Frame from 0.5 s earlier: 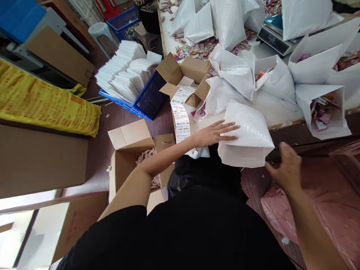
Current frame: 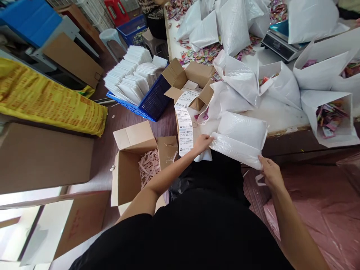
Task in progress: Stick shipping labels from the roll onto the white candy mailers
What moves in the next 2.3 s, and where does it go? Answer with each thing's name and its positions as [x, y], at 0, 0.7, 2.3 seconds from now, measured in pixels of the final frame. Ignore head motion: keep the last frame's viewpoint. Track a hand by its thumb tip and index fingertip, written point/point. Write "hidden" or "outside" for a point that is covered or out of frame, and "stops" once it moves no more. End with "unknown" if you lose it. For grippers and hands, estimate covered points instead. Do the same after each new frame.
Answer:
white bubble mailer: [238, 139] [218, 137] [218, 137]
strip of shipping labels: [184, 124] [178, 129] [180, 123]
left hand: [216, 137]/[210, 142] [188, 166]/[192, 167] [181, 138]/[186, 135]
right hand: [258, 156]/[257, 161] [190, 147]/[194, 150] [234, 138]/[234, 140]

